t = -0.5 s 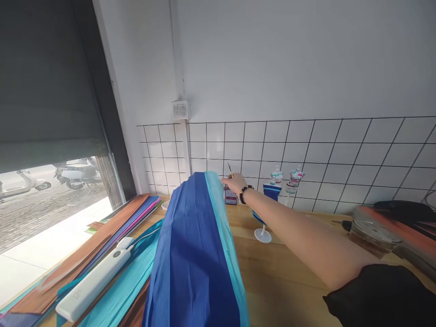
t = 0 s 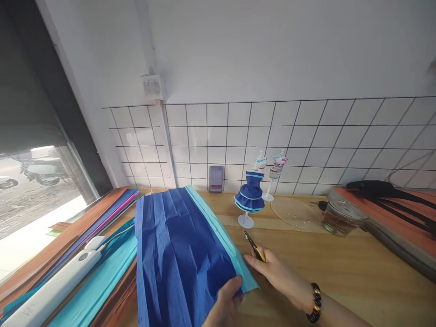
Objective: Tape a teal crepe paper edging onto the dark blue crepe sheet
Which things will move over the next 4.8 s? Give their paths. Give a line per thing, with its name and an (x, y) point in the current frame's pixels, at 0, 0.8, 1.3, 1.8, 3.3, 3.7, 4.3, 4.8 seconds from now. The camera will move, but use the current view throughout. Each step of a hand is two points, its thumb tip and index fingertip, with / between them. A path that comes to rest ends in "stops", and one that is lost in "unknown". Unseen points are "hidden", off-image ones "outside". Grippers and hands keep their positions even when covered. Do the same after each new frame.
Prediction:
dark blue crepe sheet with teal edging: (185, 254) (204, 253) (202, 251) hidden (199, 255) (199, 254) (201, 251) (197, 246)
yellow and black thread snips: (255, 247) (278, 263) (268, 318) (267, 310) (261, 315) (259, 317) (274, 286) (268, 291)
left hand: (239, 276)/(254, 276) (247, 281)/(252, 299) (244, 285)/(242, 303) unknown
right hand: (242, 256)/(255, 264) (262, 275)/(274, 278) (271, 302)/outside (265, 302)/outside (261, 314)/outside (261, 319)/outside (267, 302)/(281, 313) (263, 306)/(268, 316)

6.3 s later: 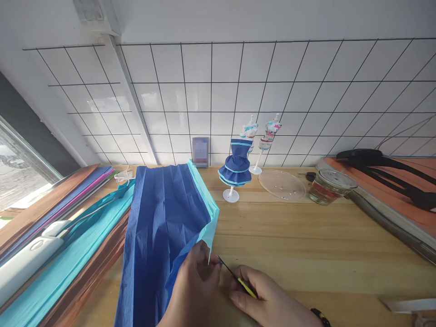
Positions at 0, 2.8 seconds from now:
yellow and black thread snips: (239, 279) (270, 226)
right hand: (229, 294)/(229, 296) (271, 229)/(266, 222)

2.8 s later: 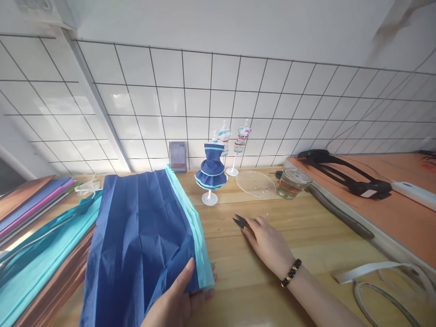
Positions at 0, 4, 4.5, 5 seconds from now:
yellow and black thread snips: (245, 225) hidden hidden (208, 311)

